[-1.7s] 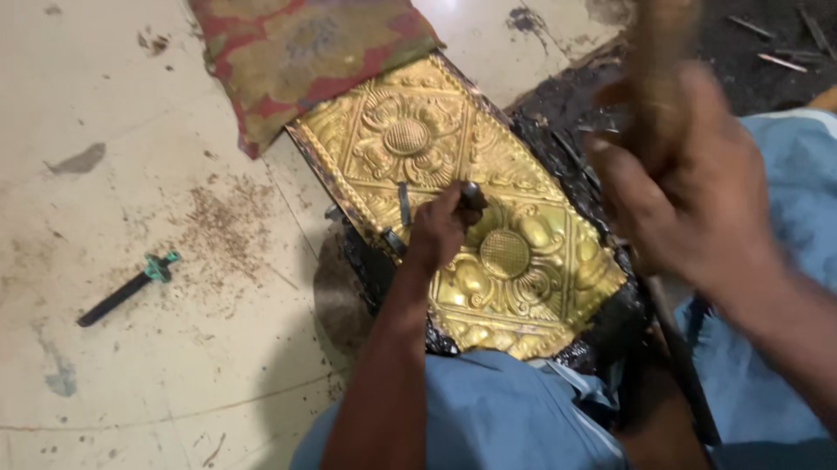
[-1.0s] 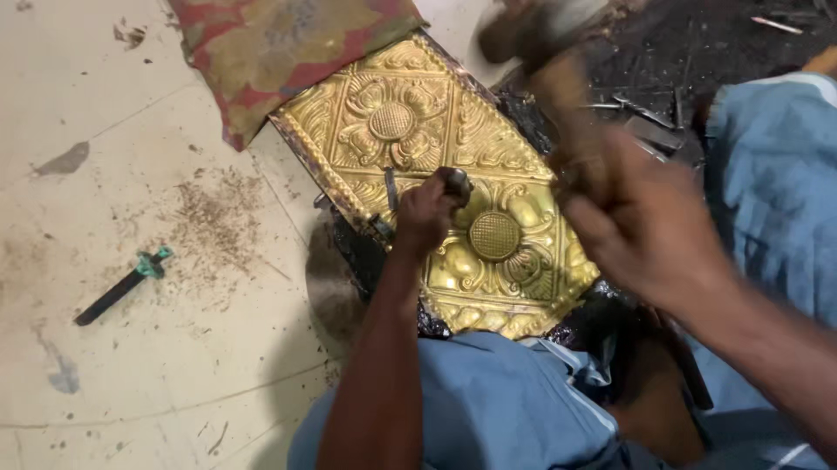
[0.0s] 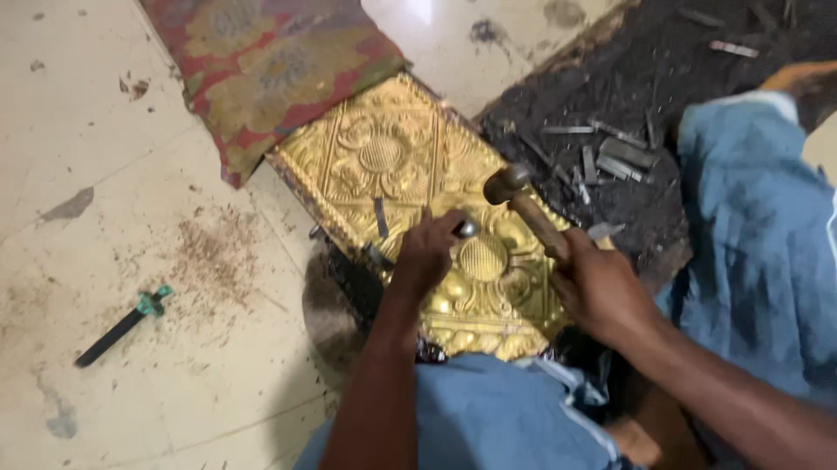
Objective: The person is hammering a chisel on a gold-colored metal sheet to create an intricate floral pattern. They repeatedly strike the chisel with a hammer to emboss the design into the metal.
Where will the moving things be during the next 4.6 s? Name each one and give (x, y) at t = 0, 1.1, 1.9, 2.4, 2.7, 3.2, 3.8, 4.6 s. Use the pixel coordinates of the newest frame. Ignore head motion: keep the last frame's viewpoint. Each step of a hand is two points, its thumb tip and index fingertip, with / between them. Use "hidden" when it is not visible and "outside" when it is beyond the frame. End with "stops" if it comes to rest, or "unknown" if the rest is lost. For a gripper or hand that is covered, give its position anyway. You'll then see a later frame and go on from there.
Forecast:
wooden-handled ball-peen hammer: (530, 211) (572, 238) (702, 134) (678, 86) (615, 86) (614, 110) (646, 96) (680, 140)
steel chasing chisel: (463, 230) (479, 243) (458, 197) (460, 196) (462, 190) (472, 194) (469, 190) (471, 202)
left hand: (448, 218)/(467, 209) (454, 232)/(474, 228) (458, 211)/(451, 209) (459, 212)/(456, 206) (462, 211)/(459, 200) (472, 207)/(469, 190) (469, 209)/(463, 199) (461, 209)/(470, 200)
right hand: (571, 280)/(578, 256) (571, 295)/(583, 272) (645, 215)/(656, 229) (623, 135)/(632, 108) (596, 156)/(589, 136) (597, 197)/(581, 158) (601, 165)/(601, 142) (607, 194)/(610, 183)

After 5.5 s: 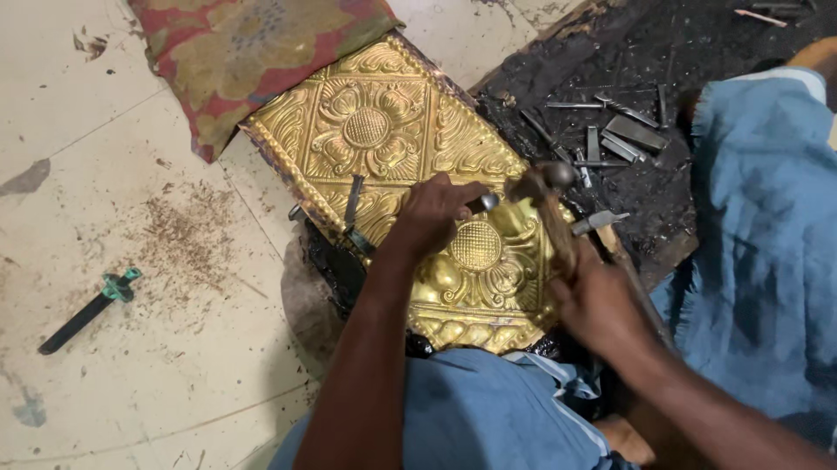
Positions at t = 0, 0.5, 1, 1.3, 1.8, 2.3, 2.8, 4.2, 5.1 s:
wooden-handled ball-peen hammer: (556, 225) (660, 246) (543, 246) (583, 219) (522, 170) (615, 28) (533, 67) (569, 167) (583, 272)
steel chasing chisel: (480, 204) (481, 208) (479, 219) (423, 165) (451, 175) (449, 167) (444, 180) (434, 195) (444, 219)
left hand: (456, 201)/(479, 188) (465, 206)/(478, 196) (456, 205)/(474, 201) (436, 182)/(433, 163) (457, 186)/(450, 154) (453, 190)/(452, 169) (449, 195)/(438, 162) (441, 206)/(440, 190) (434, 211)/(450, 206)
right hand: (564, 283)/(571, 256) (577, 277)/(584, 272) (555, 298)/(562, 280) (578, 275)/(578, 264) (548, 219)/(551, 186) (573, 133)/(582, 105) (527, 151)/(525, 124) (562, 232)/(593, 223) (543, 272)/(553, 265)

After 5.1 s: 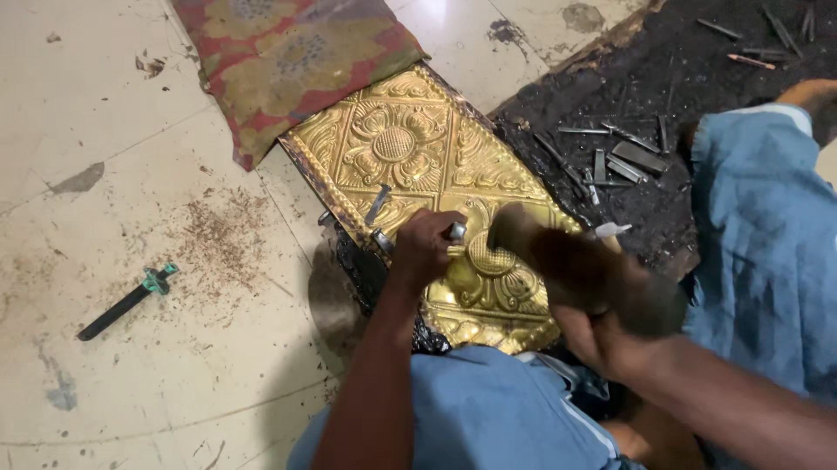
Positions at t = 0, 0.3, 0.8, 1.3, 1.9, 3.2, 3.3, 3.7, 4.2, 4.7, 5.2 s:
wooden-handled ball-peen hammer: (582, 272) (582, 249) (614, 339) (573, 270) (593, 246) (547, 243) (625, 253) (640, 306) (725, 185) (689, 244) (530, 252)
steel chasing chisel: (454, 231) (458, 228) (473, 243) (465, 240) (482, 232) (474, 235) (477, 224) (486, 243) (446, 204) (452, 221) (469, 229)
left hand: (445, 224)/(460, 220) (451, 236)/(462, 232) (466, 234)/(474, 234) (461, 226)/(469, 225) (465, 228)/(481, 228) (463, 228)/(475, 225) (462, 230)/(474, 225) (470, 232)/(474, 235) (451, 216)/(451, 207) (452, 221)/(460, 213) (463, 227)/(472, 227)
right hand: (546, 270)/(555, 267) (559, 285)/(572, 272) (560, 304)/(578, 283) (583, 299)/(591, 291) (590, 291)/(601, 260) (563, 287)/(575, 272) (587, 284)/(593, 262) (593, 295)/(588, 263) (653, 247)/(651, 243) (586, 234)/(585, 218) (558, 286)/(561, 269)

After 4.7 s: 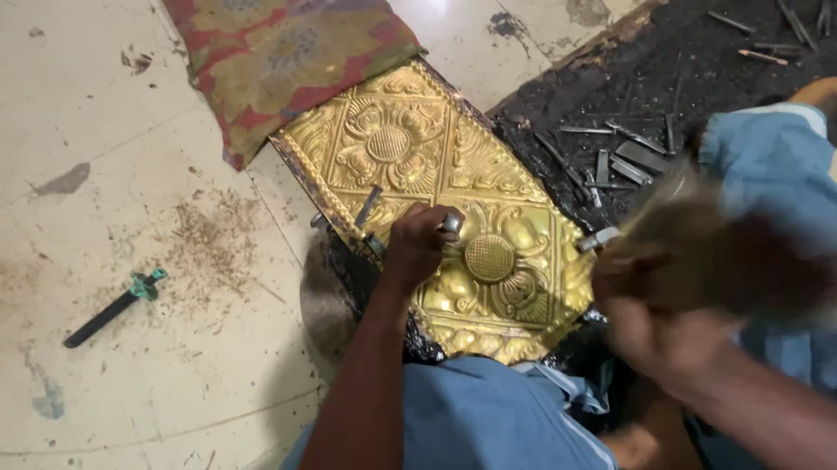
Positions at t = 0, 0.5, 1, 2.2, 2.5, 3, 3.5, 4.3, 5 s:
wooden-handled ball-peen hammer: (700, 261) (530, 256) (589, 212) (566, 180) (556, 220) (639, 208) (580, 264) (512, 184) (593, 99)
steel chasing chisel: (449, 223) (466, 232) (445, 189) (477, 197) (487, 199) (473, 203) (455, 221) (458, 198) (466, 195)
left hand: (449, 223)/(457, 214) (460, 230)/(470, 230) (448, 203)/(444, 194) (463, 205)/(463, 182) (469, 198)/(462, 189) (469, 217)/(469, 203) (455, 223)/(456, 220) (462, 214)/(452, 200) (466, 206)/(459, 186)
right hand: (587, 247)/(587, 230) (558, 292)/(562, 274) (583, 271)/(593, 251) (585, 236)/(590, 210) (580, 257)/(587, 231) (599, 273)/(611, 257) (571, 281)/(557, 249) (559, 216)/(556, 194) (576, 192)/(583, 169)

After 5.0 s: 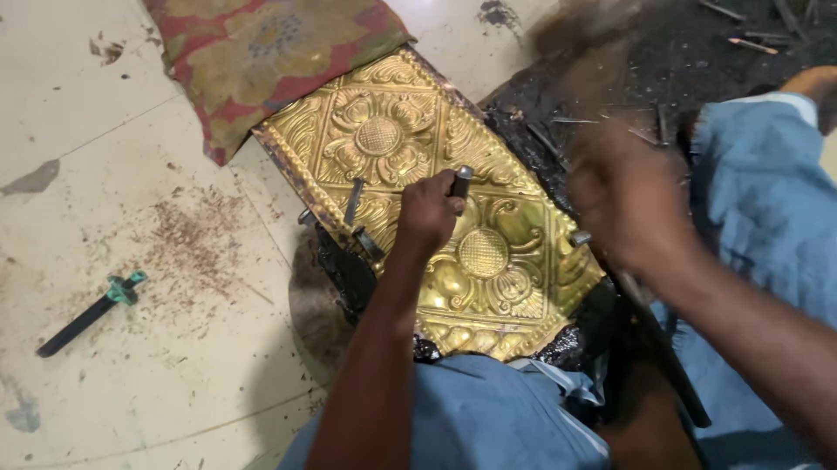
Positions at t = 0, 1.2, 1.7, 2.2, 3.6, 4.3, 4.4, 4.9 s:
wooden-handled ball-peen hammer: (595, 85) (543, 203) (648, 185) (559, 212) (560, 232) (758, 192) (779, 265) (588, 173)
steel chasing chisel: (460, 183) (462, 196) (476, 180) (475, 193) (475, 230) (476, 184) (485, 191) (464, 186)
left hand: (460, 193)/(453, 174) (465, 197)/(461, 200) (457, 188)/(459, 177) (455, 200)/(463, 184) (466, 208)/(478, 212) (473, 196)/(468, 175) (479, 204)/(465, 189) (457, 197)/(457, 197)
right hand: (574, 180)/(582, 157) (574, 255)/(577, 246) (598, 257)/(606, 242) (567, 265)/(575, 241) (575, 279)/(582, 255) (666, 254)/(668, 248) (678, 239)/(683, 235) (581, 234)/(582, 169)

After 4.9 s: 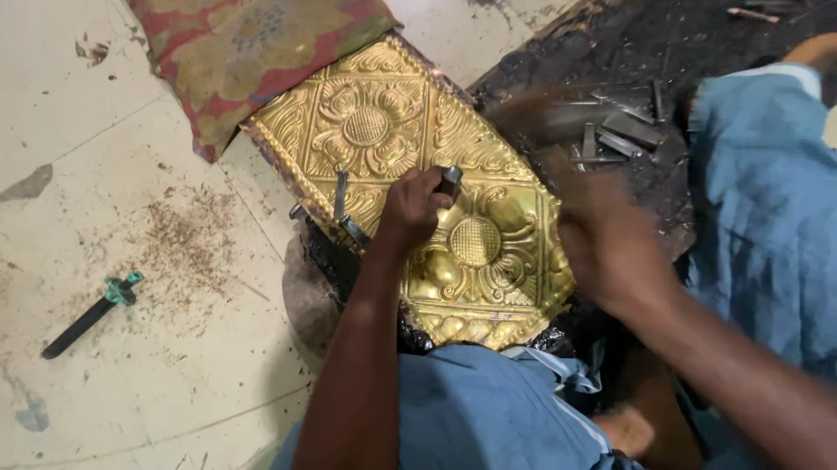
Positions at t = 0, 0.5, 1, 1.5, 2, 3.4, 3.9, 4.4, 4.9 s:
wooden-handled ball-peen hammer: (562, 163) (759, 66) (509, 111) (532, 156) (655, 88) (583, 246) (579, 175) (531, 98) (619, 91)
steel chasing chisel: (449, 183) (443, 180) (439, 176) (457, 171) (443, 164) (469, 209) (424, 194) (429, 174) (442, 184)
left hand: (442, 194)/(442, 194) (441, 194)/(441, 172) (439, 189)/(438, 185) (453, 186)/(449, 173) (443, 180)/(434, 178) (456, 220)/(465, 219) (415, 191)/(432, 191) (423, 195)/(434, 183) (444, 195)/(435, 172)
right hand: (560, 225)/(556, 159) (591, 159)/(607, 129) (540, 178)/(545, 167) (559, 209)/(562, 178) (603, 188)/(610, 159) (558, 281)/(559, 271) (579, 247)/(603, 234) (543, 189)/(561, 159) (573, 157)/(577, 118)

